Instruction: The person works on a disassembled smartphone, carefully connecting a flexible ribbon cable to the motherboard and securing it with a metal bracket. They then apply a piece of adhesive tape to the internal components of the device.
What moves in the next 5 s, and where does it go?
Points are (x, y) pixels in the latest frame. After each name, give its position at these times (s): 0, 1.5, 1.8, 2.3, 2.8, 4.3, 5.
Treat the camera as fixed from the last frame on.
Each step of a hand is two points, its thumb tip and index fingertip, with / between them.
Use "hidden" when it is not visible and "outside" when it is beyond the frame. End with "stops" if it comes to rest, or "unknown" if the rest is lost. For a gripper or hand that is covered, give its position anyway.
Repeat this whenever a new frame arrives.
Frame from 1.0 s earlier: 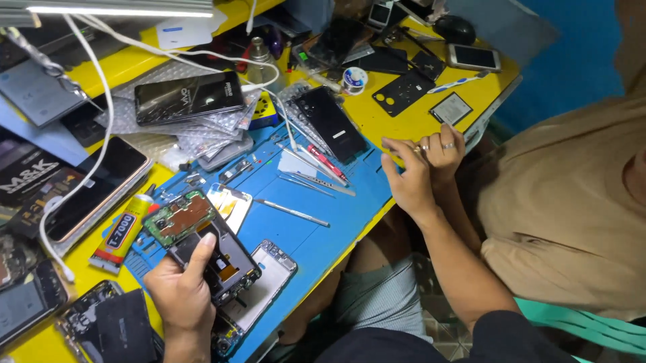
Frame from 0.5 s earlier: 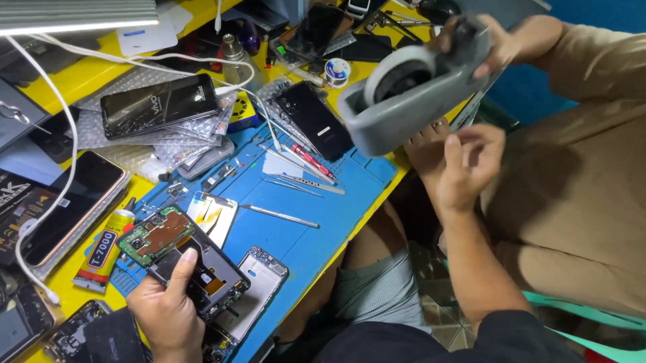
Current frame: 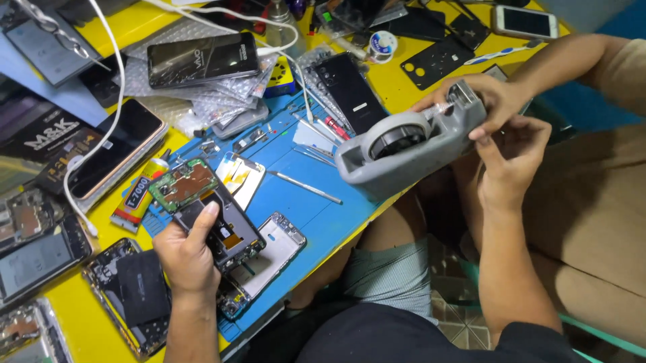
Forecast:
opened smartphone with exposed green motherboard: (207, 216) (205, 215) (210, 215) (225, 227) (322, 274) (337, 279) (332, 277)
gray tape dispenser: (409, 141) (401, 224) (360, 207) (330, 169) (323, 172) (330, 179) (330, 179)
left hand: (214, 206)/(207, 196) (214, 209)/(215, 204) (218, 210)/(222, 211) (236, 215)/(238, 220) (326, 269)/(325, 281) (343, 274)/(343, 275) (337, 278)/(338, 274)
right hand: (477, 134)/(516, 127) (424, 263)/(455, 223) (378, 243)/(412, 209) (352, 216)/(381, 183) (389, 204)/(381, 196) (411, 208)/(406, 204) (349, 280)/(351, 281)

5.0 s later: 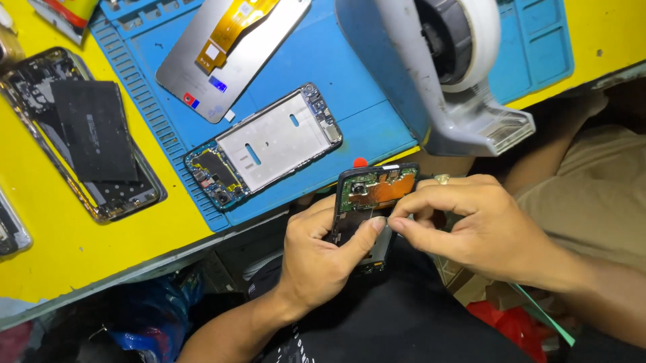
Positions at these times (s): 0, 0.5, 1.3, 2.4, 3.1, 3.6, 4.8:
opened smartphone with exposed green motherboard: (371, 214) (364, 209) (359, 206) (332, 215) (341, 212) (342, 223) (463, 188)
left hand: (380, 219)/(380, 212) (373, 219)/(373, 210) (367, 219)/(362, 212) (347, 225)/(337, 206) (352, 229)/(345, 206) (352, 227)/(353, 212) (384, 257)/(395, 198)
right hand: (393, 226)/(395, 227) (387, 223)/(387, 223) (372, 219)/(381, 211) (363, 208)/(371, 192) (336, 231)/(357, 195) (363, 214)/(354, 193) (503, 202)/(505, 161)

